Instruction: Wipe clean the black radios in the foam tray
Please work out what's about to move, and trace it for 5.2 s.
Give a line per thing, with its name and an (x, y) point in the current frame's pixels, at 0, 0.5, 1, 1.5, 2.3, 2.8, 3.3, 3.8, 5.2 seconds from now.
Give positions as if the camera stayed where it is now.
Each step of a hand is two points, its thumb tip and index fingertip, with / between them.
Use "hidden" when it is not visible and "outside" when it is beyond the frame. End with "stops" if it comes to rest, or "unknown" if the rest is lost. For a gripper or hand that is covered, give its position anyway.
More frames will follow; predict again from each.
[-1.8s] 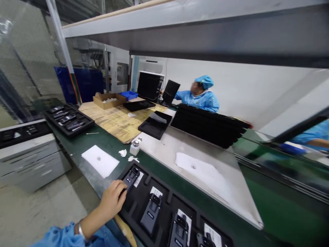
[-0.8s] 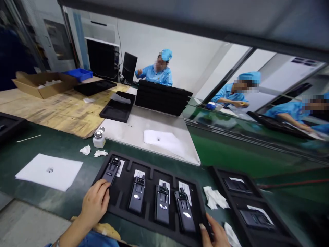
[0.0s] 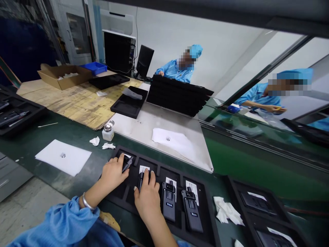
black two-way radio: (125, 165) (137, 172) (143, 177) (144, 178) (146, 195) (142, 182) (137, 185) (136, 186) (124, 157)
black two-way radio: (142, 181) (149, 173) (150, 177) (150, 179) (153, 202) (151, 188) (154, 190) (153, 191) (161, 171)
left hand: (127, 167)/(123, 154) (140, 159)/(141, 157) (146, 164)/(145, 162) (146, 163)/(145, 163) (143, 201)/(150, 178) (141, 189)/(144, 169) (137, 170)/(142, 172) (136, 172)/(143, 173) (125, 150)/(123, 143)
right hand: (139, 186)/(147, 169) (150, 167)/(154, 157) (152, 170)/(154, 163) (154, 169)/(155, 163) (146, 203)/(155, 180) (144, 192)/(154, 174) (157, 186)/(154, 177) (158, 189)/(154, 178) (165, 170)/(170, 162)

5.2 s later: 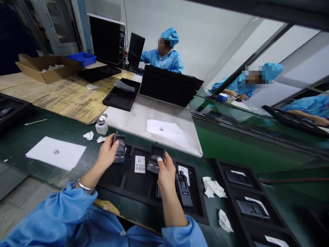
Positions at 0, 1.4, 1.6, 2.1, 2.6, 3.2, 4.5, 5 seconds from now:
black two-way radio: (156, 158) (146, 154) stops
black two-way radio: hidden (164, 182) (168, 179) (168, 177) (172, 186) (166, 176) (163, 166) (168, 151)
black two-way radio: (184, 190) (187, 182) (187, 186) (173, 181) (176, 191) (176, 182) (180, 176) (188, 164)
left hand: (120, 141)/(117, 135) (170, 178)/(163, 154) (173, 176)/(160, 155) (172, 172)/(165, 163) (167, 194)/(170, 173) (169, 182)/(164, 165) (161, 158)/(159, 158) (172, 156)/(166, 142)
right hand: (159, 157)/(164, 150) (185, 182)/(192, 175) (188, 182)/(186, 171) (176, 179)/(175, 168) (171, 200)/(175, 178) (172, 189)/(176, 177) (186, 176)/(181, 170) (186, 166)/(193, 157)

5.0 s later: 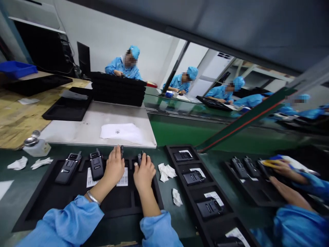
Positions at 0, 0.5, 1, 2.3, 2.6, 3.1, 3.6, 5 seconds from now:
black two-way radio: (119, 154) (124, 157) (121, 164) stops
black two-way radio: (141, 161) (141, 158) (142, 167) stops
white wiping cloth: (170, 172) (170, 172) (170, 172) (112, 186) (111, 194) (113, 197) (113, 194) (110, 194)
left hand: (123, 158)/(118, 146) (128, 164)/(119, 149) (85, 175)/(86, 165) (105, 192)/(110, 186) (95, 193)/(103, 195) (90, 194)/(95, 199) (88, 197)/(91, 202) (95, 201)/(105, 196)
right hand: (138, 163)/(144, 153) (144, 159)/(148, 153) (175, 196)/(178, 191) (107, 196)/(110, 186) (106, 199)/(109, 194) (116, 194)/(120, 190) (119, 192)/(122, 191) (99, 204)/(106, 195)

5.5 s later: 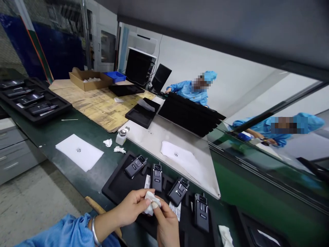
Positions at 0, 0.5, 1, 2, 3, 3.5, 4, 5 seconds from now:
black two-way radio: (135, 166) (135, 166) (135, 166) (135, 166) (132, 173) (124, 180) (126, 180) (136, 162)
white wiping cloth: (152, 202) (139, 164) (129, 139) (121, 133) (169, 182) (129, 175) (129, 173) (173, 185)
left hand: (153, 200)/(154, 192) (126, 177)/(129, 168) (124, 178)/(129, 170) (125, 179)/(129, 173) (135, 177)/(135, 156) (127, 184)/(125, 159) (129, 183)/(126, 158) (139, 164)/(135, 145)
right hand: (152, 203)/(151, 196) (142, 167)/(138, 163) (132, 142)/(128, 138) (123, 134)/(120, 134) (170, 188)/(168, 180) (134, 178)/(127, 172) (135, 179)/(128, 172) (181, 192)/(173, 182)

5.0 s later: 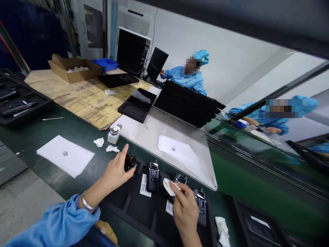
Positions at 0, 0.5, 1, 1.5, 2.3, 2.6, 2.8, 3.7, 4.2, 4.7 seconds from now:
black two-way radio: (153, 177) (155, 181) (149, 194) (146, 198) (149, 185) (150, 182) stops
black two-way radio: (178, 183) (178, 183) (178, 183) (178, 183) (178, 183) (178, 183) (184, 186) (174, 210) (173, 210) (176, 189)
white wiping cloth: (170, 186) (173, 212) (179, 202) (162, 195) (187, 202) (192, 228) (193, 228) (204, 211) (204, 209) (218, 224)
left hand: (132, 166)/(127, 144) (167, 174)/(158, 151) (153, 205)/(152, 173) (148, 208)/(150, 177) (156, 192)/(155, 166) (170, 176)/(167, 155) (194, 192)/(188, 166) (179, 222)/(187, 192) (178, 220)/(186, 190) (186, 200)/(181, 170)
right hand: (179, 194)/(170, 183) (180, 223)/(174, 209) (186, 207)/(178, 199) (170, 196)/(160, 191) (194, 207)/(187, 196) (198, 236)/(194, 224) (199, 237)/(196, 224) (212, 215)/(202, 208) (209, 209)/(199, 203) (228, 234)/(219, 219)

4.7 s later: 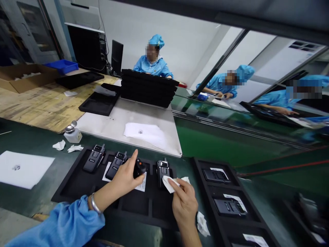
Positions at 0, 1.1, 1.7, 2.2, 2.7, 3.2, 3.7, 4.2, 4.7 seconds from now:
black two-way radio: (163, 172) (165, 198) (166, 199) (170, 173) hidden hidden hidden (151, 170) (151, 170)
white wiping cloth: (169, 183) (173, 196) (174, 195) (158, 182) (144, 171) (94, 149) (93, 149) (94, 150) (113, 156)
left hand: (141, 173)/(135, 149) (164, 205)/(167, 174) (162, 205)/(168, 177) (174, 183)/(169, 155) (95, 188)/(93, 171) (94, 188)/(92, 168) (94, 187)/(92, 167) (94, 187)/(92, 168) (114, 194)/(113, 172)
right hand: (177, 188)/(169, 179) (184, 199)/(174, 195) (180, 195)/(172, 193) unknown

